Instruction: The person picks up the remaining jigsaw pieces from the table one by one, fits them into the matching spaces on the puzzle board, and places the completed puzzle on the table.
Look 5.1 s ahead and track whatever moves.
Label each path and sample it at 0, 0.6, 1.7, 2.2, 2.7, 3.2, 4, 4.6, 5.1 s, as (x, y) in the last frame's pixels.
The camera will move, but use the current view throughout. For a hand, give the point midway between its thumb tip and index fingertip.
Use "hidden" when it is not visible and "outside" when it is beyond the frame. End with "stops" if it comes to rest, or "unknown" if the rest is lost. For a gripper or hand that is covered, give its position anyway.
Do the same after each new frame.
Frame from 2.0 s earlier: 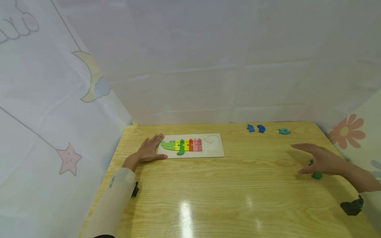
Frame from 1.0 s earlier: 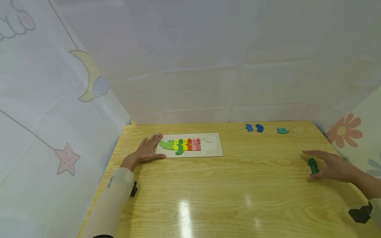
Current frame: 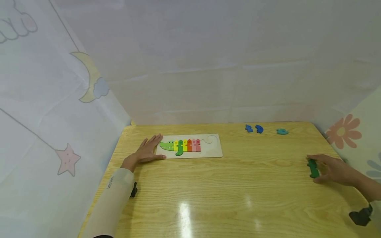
dark green leg puzzle piece: (313, 168) (313, 169) (314, 169) (312, 166) (311, 163) (308, 160) (299, 155) (289, 153) (282, 151)
right hand: (315, 170) (316, 170) (316, 171) (315, 168) (314, 165) (311, 161) (302, 157) (293, 154) (286, 153)

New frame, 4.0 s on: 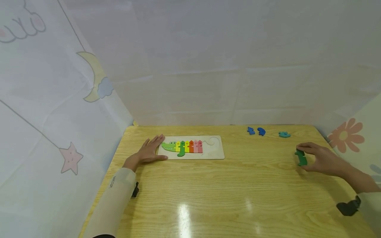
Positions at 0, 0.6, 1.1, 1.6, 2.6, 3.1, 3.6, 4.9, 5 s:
dark green leg puzzle piece: (301, 157) (291, 155) (284, 154) (279, 151) (268, 149) (262, 148) (256, 148) (243, 147) (241, 146)
right hand: (305, 160) (295, 157) (288, 155) (281, 153) (270, 149) (265, 149) (259, 149) (245, 147) (244, 147)

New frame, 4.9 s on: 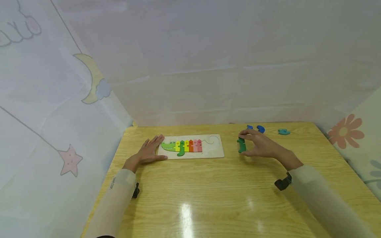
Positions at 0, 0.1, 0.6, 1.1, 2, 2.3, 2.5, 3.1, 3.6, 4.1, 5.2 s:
dark green leg puzzle piece: (242, 145) (240, 145) (235, 144) (230, 145) (222, 145) (218, 145) (216, 145) (212, 146) (209, 147) (207, 147) (205, 148)
right hand: (245, 146) (244, 145) (238, 145) (233, 145) (224, 145) (221, 146) (218, 146) (214, 147) (211, 147) (208, 148) (206, 149)

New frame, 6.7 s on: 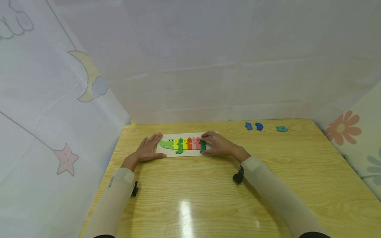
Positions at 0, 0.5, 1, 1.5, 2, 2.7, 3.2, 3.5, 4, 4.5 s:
right hand: (205, 147) (205, 147) (205, 147) (206, 146) (209, 144) (217, 140) (224, 138) (227, 137) (233, 135) (240, 132)

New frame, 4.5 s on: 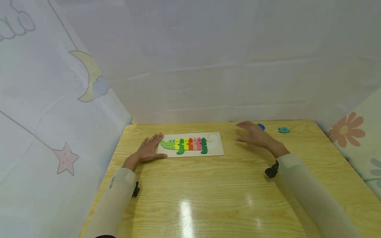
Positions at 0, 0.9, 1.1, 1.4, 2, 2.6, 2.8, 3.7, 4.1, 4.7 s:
right hand: (241, 133) (250, 130) (252, 130) (253, 129) (252, 128) (252, 129) (252, 130) (251, 131) stops

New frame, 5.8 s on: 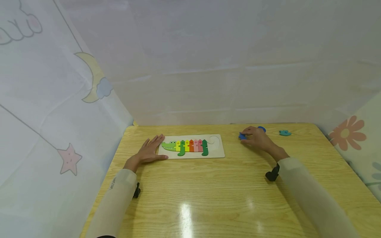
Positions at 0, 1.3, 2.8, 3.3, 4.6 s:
medium blue puzzle piece: (242, 137) (233, 139) (221, 142) (217, 144) (210, 146)
right hand: (246, 138) (236, 141) (224, 144) (220, 145) (213, 148)

